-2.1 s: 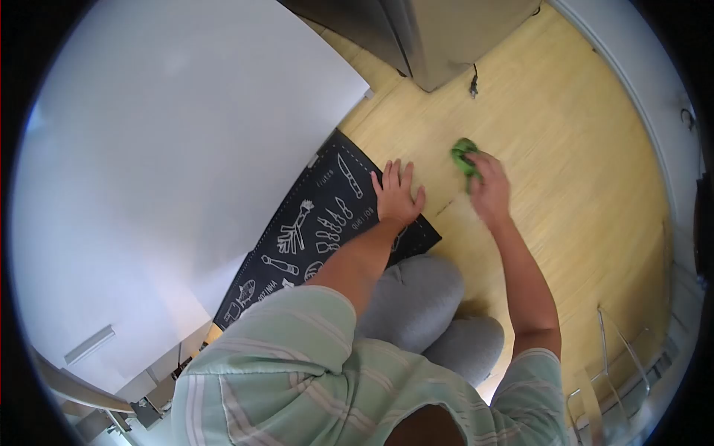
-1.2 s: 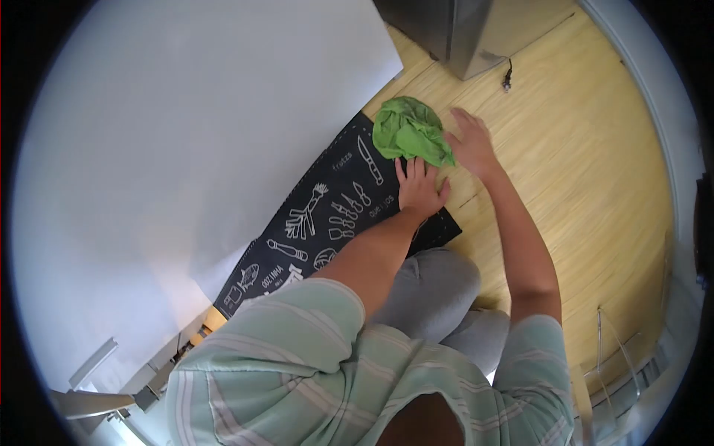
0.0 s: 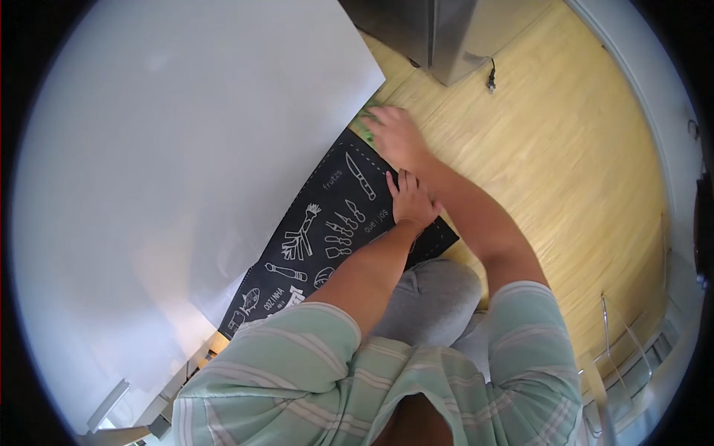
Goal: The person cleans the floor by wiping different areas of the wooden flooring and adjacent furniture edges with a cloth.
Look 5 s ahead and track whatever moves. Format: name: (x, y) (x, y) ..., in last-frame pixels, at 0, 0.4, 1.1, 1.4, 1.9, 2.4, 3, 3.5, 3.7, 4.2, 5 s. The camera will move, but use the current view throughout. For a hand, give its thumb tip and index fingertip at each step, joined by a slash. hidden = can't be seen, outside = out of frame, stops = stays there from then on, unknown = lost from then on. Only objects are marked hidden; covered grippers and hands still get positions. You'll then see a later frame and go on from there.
green cleaning cloth: (369, 124) (408, 89) (515, 134) (456, 104) (531, 340) (556, 329) (479, 122) (567, 303) (499, 364) (575, 255) (431, 89)
right hand: (374, 138)/(363, 117) (412, 99)/(416, 81) (504, 151)/(511, 136) (443, 117)/(446, 96) (524, 333)/(536, 333) (561, 324)/(566, 320) (466, 133)/(470, 115) (573, 300)/(581, 304) (505, 361)/(508, 369) (573, 253)/(586, 246) (439, 101)/(433, 80)

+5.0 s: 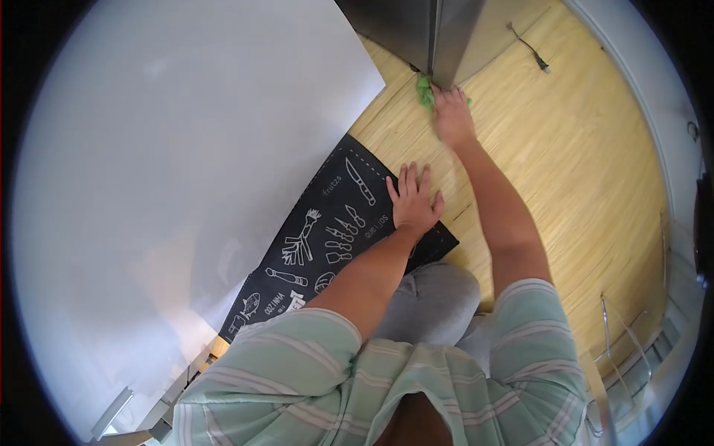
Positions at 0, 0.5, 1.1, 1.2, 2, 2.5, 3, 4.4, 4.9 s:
green cleaning cloth: (431, 94) (401, 101) (421, 113) (419, 95) (428, 97) (423, 126) (485, 125) (481, 190) (398, 93)
left hand: (438, 195)/(425, 166) (435, 200)/(421, 172) (438, 196)/(425, 167) (441, 197)/(425, 166) (439, 196)/(426, 167) (439, 196)/(425, 173) (439, 195)/(427, 168) (437, 200)/(429, 175) (387, 174)/(365, 154)
right hand: (439, 105)/(433, 85) (398, 120)/(390, 101) (412, 126)/(398, 108) (411, 110)/(400, 91) (403, 106)/(394, 92) (409, 144)/(394, 124) (473, 122)/(471, 100) (487, 153)/(478, 135) (415, 101)/(415, 82)

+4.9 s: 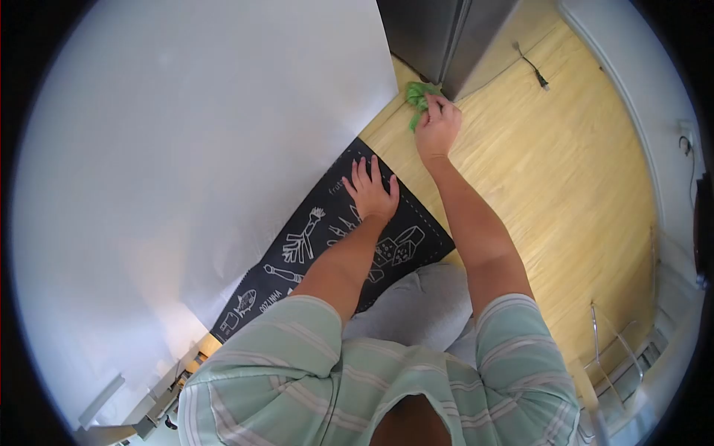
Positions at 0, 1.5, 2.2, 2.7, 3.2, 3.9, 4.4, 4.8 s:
green cleaning cloth: (421, 100) (404, 120) (404, 120) (404, 120) (404, 120) (404, 120) (399, 123) (452, 199)
right hand: (425, 110)/(426, 92) (422, 101)/(428, 85) (452, 127)/(453, 126) (439, 103)/(443, 102) (436, 103)/(438, 104) (469, 176)/(471, 176) (399, 127)/(401, 106) (449, 216)/(437, 210)

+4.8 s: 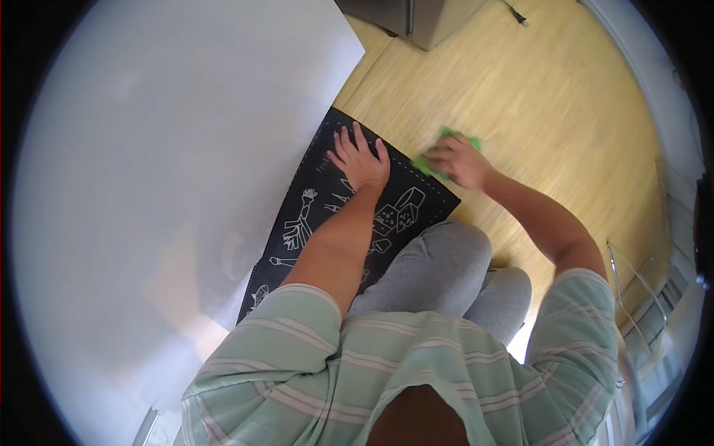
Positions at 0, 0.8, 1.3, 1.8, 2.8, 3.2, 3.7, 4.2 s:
green cleaning cloth: (444, 154) (497, 219) (557, 309) (603, 321) (560, 442) outside outside outside
left hand: (377, 142)/(355, 124) (378, 140)/(355, 123) (381, 140)/(356, 124) (383, 140)/(358, 123) (560, 386)/(577, 380) (557, 402)/(558, 395) (573, 399)/(577, 397) (575, 386)/(576, 375)
right hand: (446, 171)/(432, 167) (500, 217)/(494, 215) (556, 301)/(559, 291) (594, 312)/(591, 314) (568, 403)/(571, 393) (549, 416)/(553, 408) (541, 414)/(543, 411) (562, 406)/(567, 393)

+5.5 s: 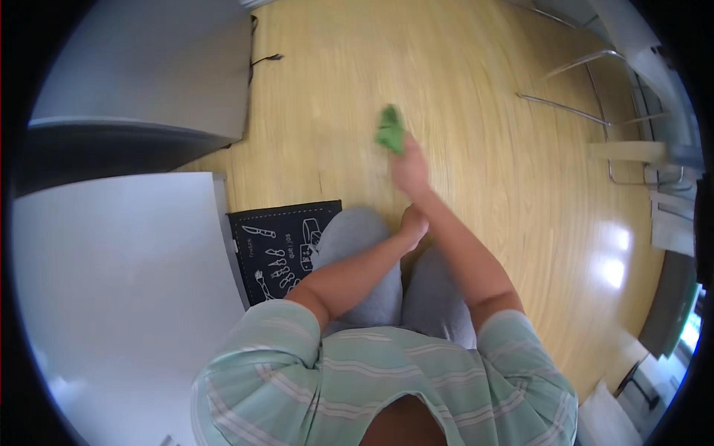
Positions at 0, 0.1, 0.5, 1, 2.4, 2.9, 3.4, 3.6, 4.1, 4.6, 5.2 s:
green cleaning cloth: (390, 129) (356, 145) (405, 119) (537, 216) (584, 284) (480, 182) (408, 172) (468, 192) (536, 214) (411, 170) (572, 149)
left hand: (432, 209)/(432, 212) (432, 211)/(434, 216) (427, 211)/(429, 215) (424, 210)/(425, 215) (496, 215)/(488, 228) (371, 161)/(372, 163) (365, 156)/(351, 152) (369, 157)/(354, 153) (372, 158)/(354, 152) (388, 163)/(370, 151) (472, 175)/(466, 149)
right hand: (396, 148)/(396, 133) (350, 159)/(343, 138) (386, 130)/(398, 107) (525, 213)/(542, 208) (595, 288)/(592, 280) (475, 185)/(480, 180) (401, 188)/(395, 167) (464, 190)/(473, 178) (540, 213)/(545, 212) (382, 190)/(385, 162) (559, 131)/(572, 128)

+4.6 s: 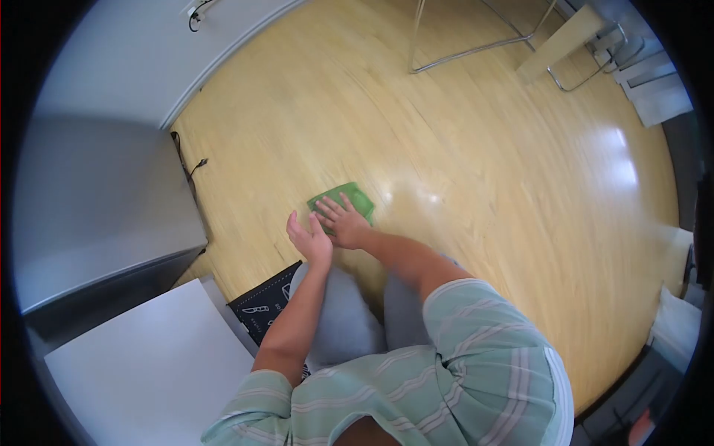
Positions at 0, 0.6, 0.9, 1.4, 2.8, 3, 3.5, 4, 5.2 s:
green cleaning cloth: (343, 206) (502, 86) (409, 139) (437, 111) (527, 109) (542, 99) (529, 79) (524, 87) (552, 113)
left hand: (311, 216)/(292, 212) (402, 179)/(383, 159) stops
right hand: (325, 237)/(317, 212) (478, 77)/(490, 65) (401, 160)/(388, 148) (420, 131)/(413, 112) (510, 99)/(523, 90) (525, 86)/(538, 80) (526, 91)/(528, 75) (515, 84)/(516, 70) (542, 110)/(545, 102)

